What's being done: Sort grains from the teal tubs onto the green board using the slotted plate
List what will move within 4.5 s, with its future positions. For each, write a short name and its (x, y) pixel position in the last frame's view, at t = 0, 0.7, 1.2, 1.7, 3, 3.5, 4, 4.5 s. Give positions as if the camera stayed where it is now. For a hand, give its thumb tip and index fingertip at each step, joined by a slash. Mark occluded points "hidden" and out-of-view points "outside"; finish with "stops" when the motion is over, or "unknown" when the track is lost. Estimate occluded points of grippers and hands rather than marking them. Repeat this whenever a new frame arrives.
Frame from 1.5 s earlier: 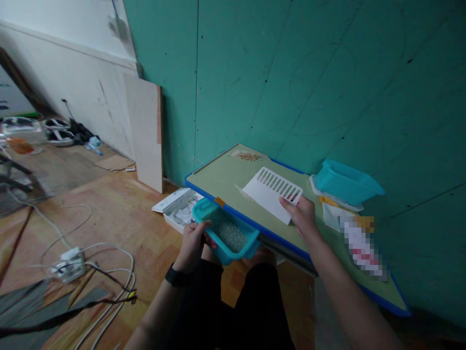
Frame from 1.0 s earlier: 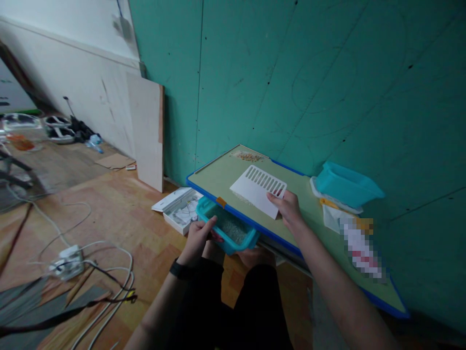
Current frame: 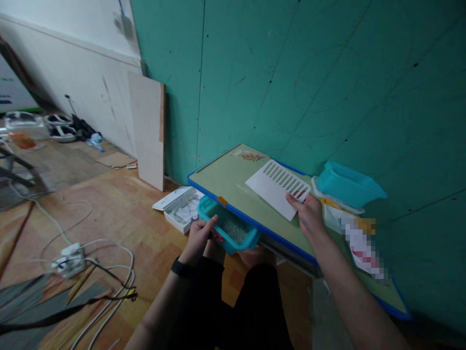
white slotted plate: (279, 188) (260, 180) (283, 192) hidden (267, 190) (262, 186) (243, 190) (246, 191)
right hand: (284, 195)/(288, 193) (267, 184)/(270, 183) (286, 195)/(289, 193) unknown

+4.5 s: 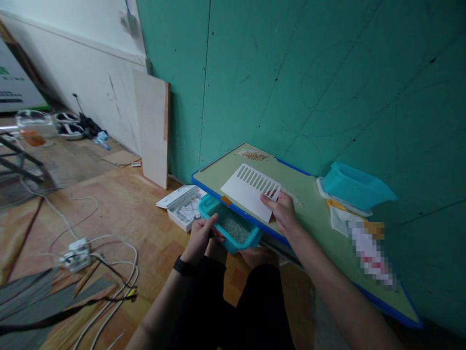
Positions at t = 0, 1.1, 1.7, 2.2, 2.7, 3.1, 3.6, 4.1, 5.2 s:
white slotted plate: (251, 191) (342, 217) (293, 221) (322, 230) (338, 222) (322, 209) (290, 184) (273, 173) (308, 193)
teal tub with grains: (230, 227) (232, 227) (237, 229) (235, 230) (238, 229) stops
left hand: (220, 214)/(217, 235) (221, 216)/(220, 236) (225, 217)/(224, 237) (224, 218)/(223, 237) (228, 219)/(224, 237) stops
right hand: (258, 195)/(262, 195) (344, 227)/(350, 224) (302, 241)/(302, 242) (330, 250)/(332, 249) (345, 236)/(349, 252) (331, 220)/(332, 226) (296, 195)/(298, 198) (279, 180)/(282, 181) (316, 202)/(316, 202)

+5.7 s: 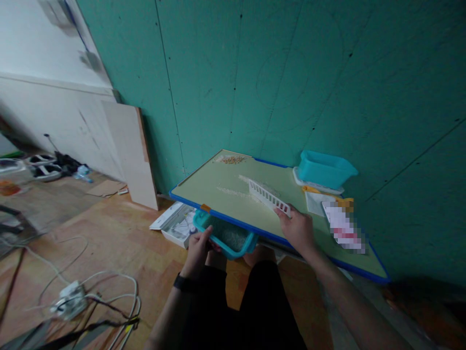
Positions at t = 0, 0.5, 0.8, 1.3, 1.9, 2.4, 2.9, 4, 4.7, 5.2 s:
white slotted plate: (269, 198) (258, 205) (279, 209) (254, 208) (246, 204) (242, 207) (241, 203) (243, 202) (241, 203) (259, 190)
right hand: (277, 208)/(278, 211) (270, 214)/(270, 218) (287, 219)/(291, 226) (263, 216)/(264, 219) (254, 211)/(256, 212) (252, 213)/(252, 213) (250, 207)/(253, 206) (251, 205)/(255, 203) (250, 207)/(253, 203) (267, 195)/(271, 192)

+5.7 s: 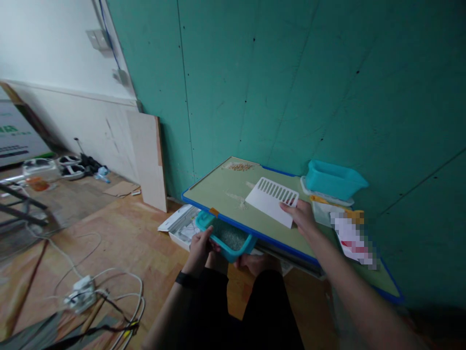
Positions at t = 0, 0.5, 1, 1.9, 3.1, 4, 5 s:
white slotted plate: (272, 200) (254, 191) (249, 191) (238, 199) (240, 199) (252, 185) (230, 199)
right hand: (279, 204)/(282, 203) (262, 193)/(263, 191) (256, 195)/(257, 194) (247, 205)/(246, 200) (247, 206)/(246, 198) (257, 188)/(261, 188) (237, 201)/(242, 201)

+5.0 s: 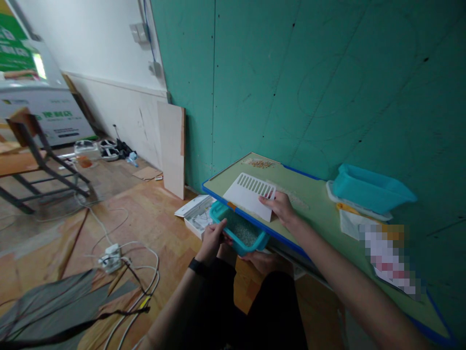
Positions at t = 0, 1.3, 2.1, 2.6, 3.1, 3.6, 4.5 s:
white slotted plate: (250, 194) (349, 215) (322, 207) (300, 194) (289, 190) (269, 193) (300, 219)
left hand: (227, 219)/(227, 236) (235, 222)/(234, 238) (236, 223)/(235, 240) stops
right hand: (258, 198)/(261, 198) (357, 227)/(365, 234) (328, 216)/(332, 220) (307, 201)/(311, 204) (295, 194)/(299, 194) (276, 198)/(279, 197) (311, 225)/(311, 223)

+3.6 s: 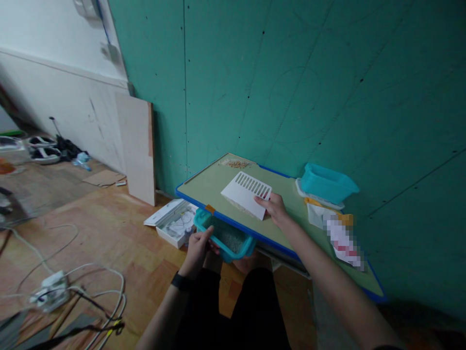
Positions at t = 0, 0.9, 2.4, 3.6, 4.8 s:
white slotted plate: (247, 193) (276, 216) (269, 209) (240, 189) (232, 199)
teal tub with grains: (225, 236) (225, 235) (217, 235) stops
left hand: (214, 227)/(215, 246) (215, 227)/(216, 246) (205, 225)/(207, 245) (202, 226)/(203, 245) (203, 226)/(203, 246)
right hand: (254, 198)/(256, 197) (285, 221)/(286, 219) (278, 213)/(280, 213) (245, 193)/(250, 192) (240, 202)/(245, 204)

